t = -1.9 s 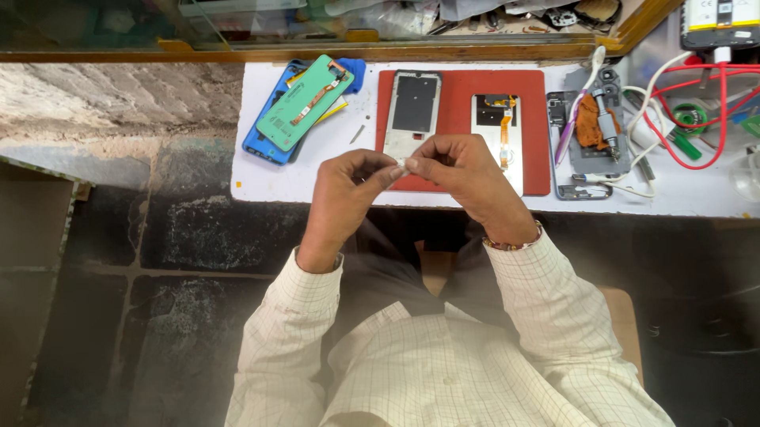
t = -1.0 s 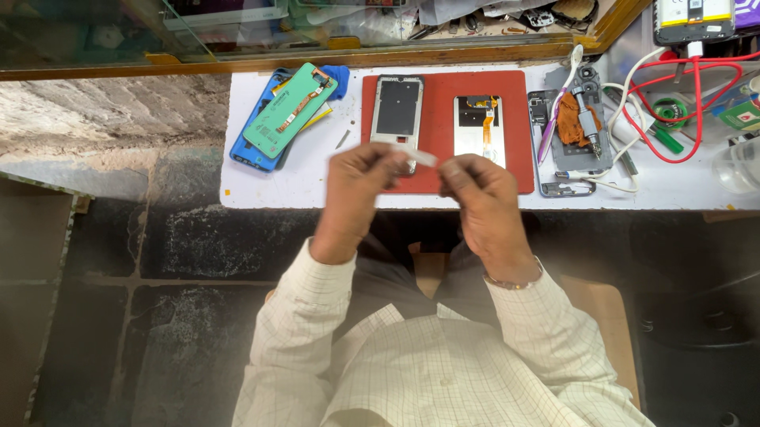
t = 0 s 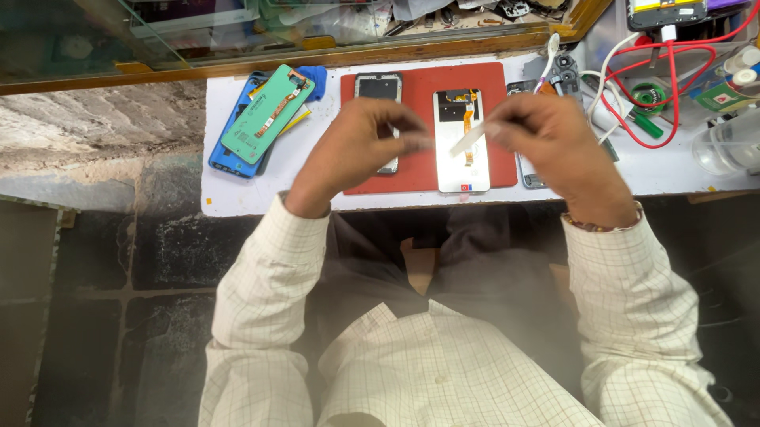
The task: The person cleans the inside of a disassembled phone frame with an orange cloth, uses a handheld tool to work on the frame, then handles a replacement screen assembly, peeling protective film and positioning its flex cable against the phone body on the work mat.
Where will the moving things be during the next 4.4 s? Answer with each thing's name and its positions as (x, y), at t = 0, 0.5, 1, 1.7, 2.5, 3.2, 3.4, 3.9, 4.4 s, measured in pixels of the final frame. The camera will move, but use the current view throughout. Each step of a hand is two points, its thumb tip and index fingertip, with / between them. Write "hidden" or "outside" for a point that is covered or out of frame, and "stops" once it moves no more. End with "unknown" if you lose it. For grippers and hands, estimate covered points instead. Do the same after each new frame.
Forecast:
phone screen assembly with silver back and orange flex cable: (460, 139) (459, 142) (465, 153) (456, 150) (467, 112) (473, 108) stops
small translucent white tape strip: (468, 140) (471, 175) (479, 196) (466, 179) (486, 165) (487, 57) (485, 59) (472, 50) (481, 54)
left hand: (427, 148)/(420, 139) (456, 125)/(433, 90) (453, 142)/(433, 102) (453, 123)/(421, 94) (456, 75)/(457, 48) (457, 67)/(473, 51) (456, 52)/(478, 55) (449, 46)/(458, 48) (458, 47)/(466, 51)
right hand: (490, 134)/(485, 131) (495, 182)/(492, 173) (501, 206)/(498, 189) (487, 189)/(475, 180) (504, 172)/(508, 148) (512, 68)/(516, 56) (512, 66)/(517, 56) (524, 59)/(522, 47) (500, 54)/(503, 50)

